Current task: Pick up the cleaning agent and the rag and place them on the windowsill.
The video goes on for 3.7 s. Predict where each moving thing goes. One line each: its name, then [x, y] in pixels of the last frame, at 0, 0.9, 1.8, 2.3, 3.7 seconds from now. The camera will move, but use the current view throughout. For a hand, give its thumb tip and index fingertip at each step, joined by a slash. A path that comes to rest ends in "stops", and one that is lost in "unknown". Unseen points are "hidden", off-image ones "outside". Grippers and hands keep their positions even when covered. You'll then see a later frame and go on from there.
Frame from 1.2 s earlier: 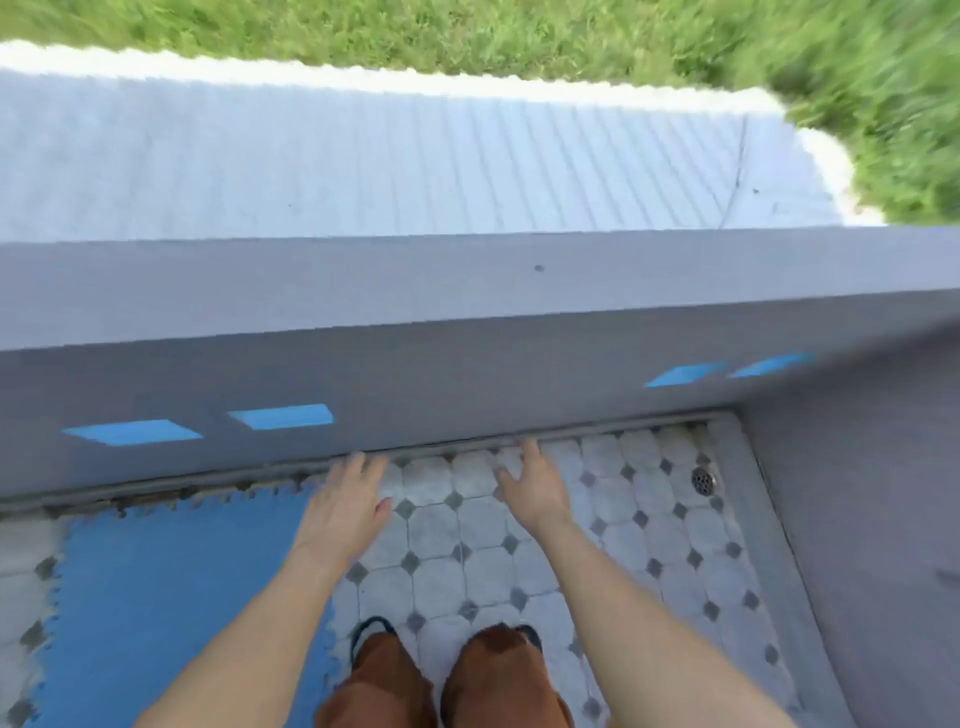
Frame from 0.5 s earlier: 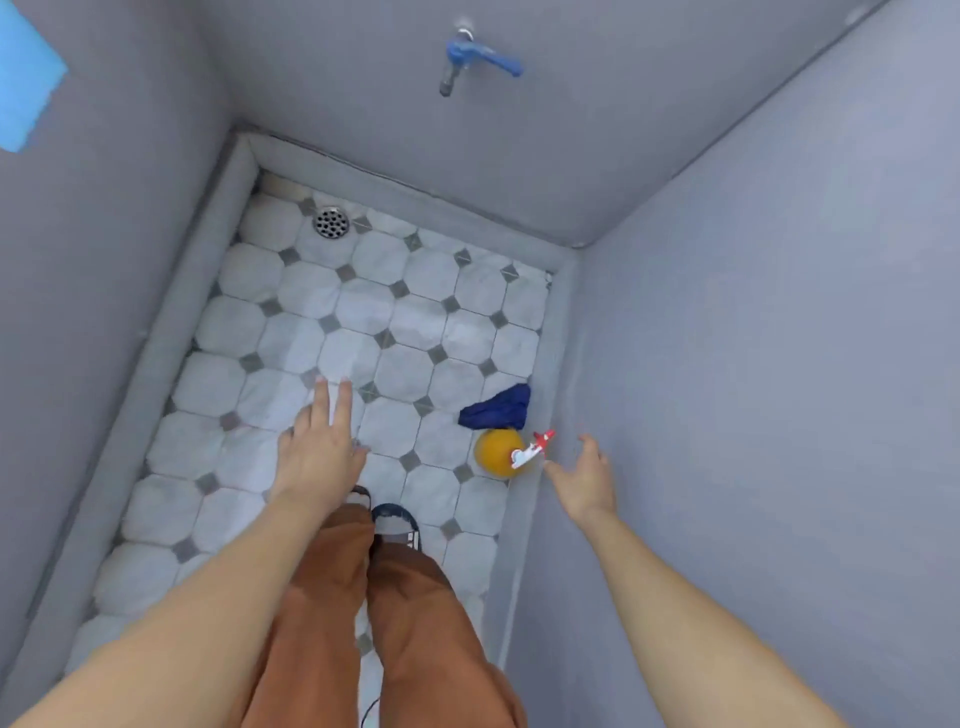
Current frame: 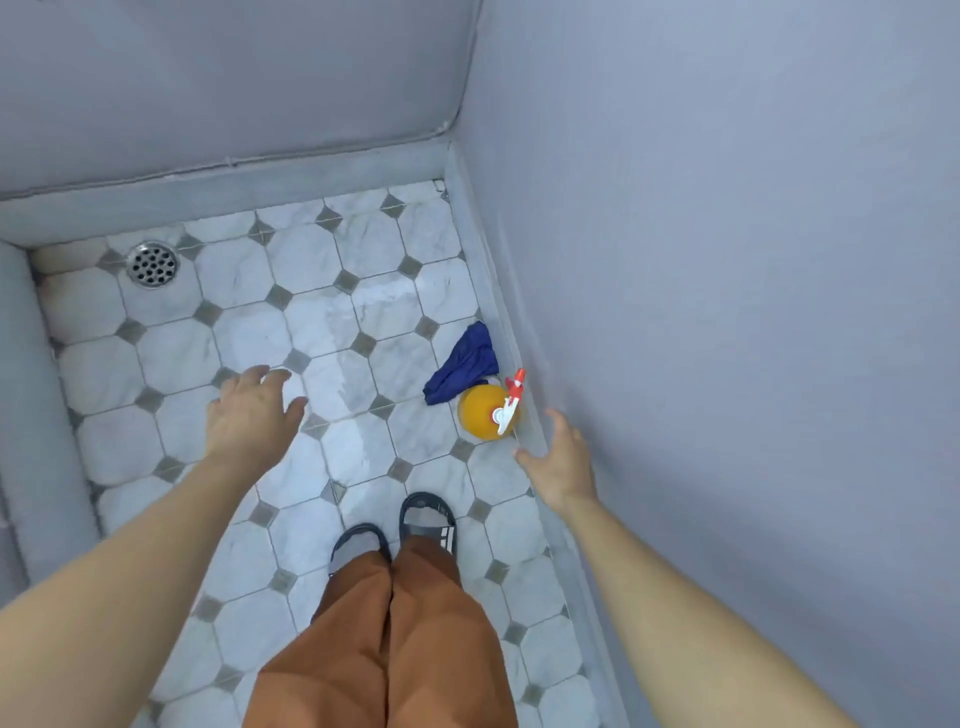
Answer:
orange spray bottle with red and white trigger: [489, 410] [484, 427] outside hidden outside
left hand: [296, 400]/[277, 374] [473, 372]/[458, 376] unknown
right hand: [517, 450]/[549, 410] [489, 413]/[493, 412] unknown

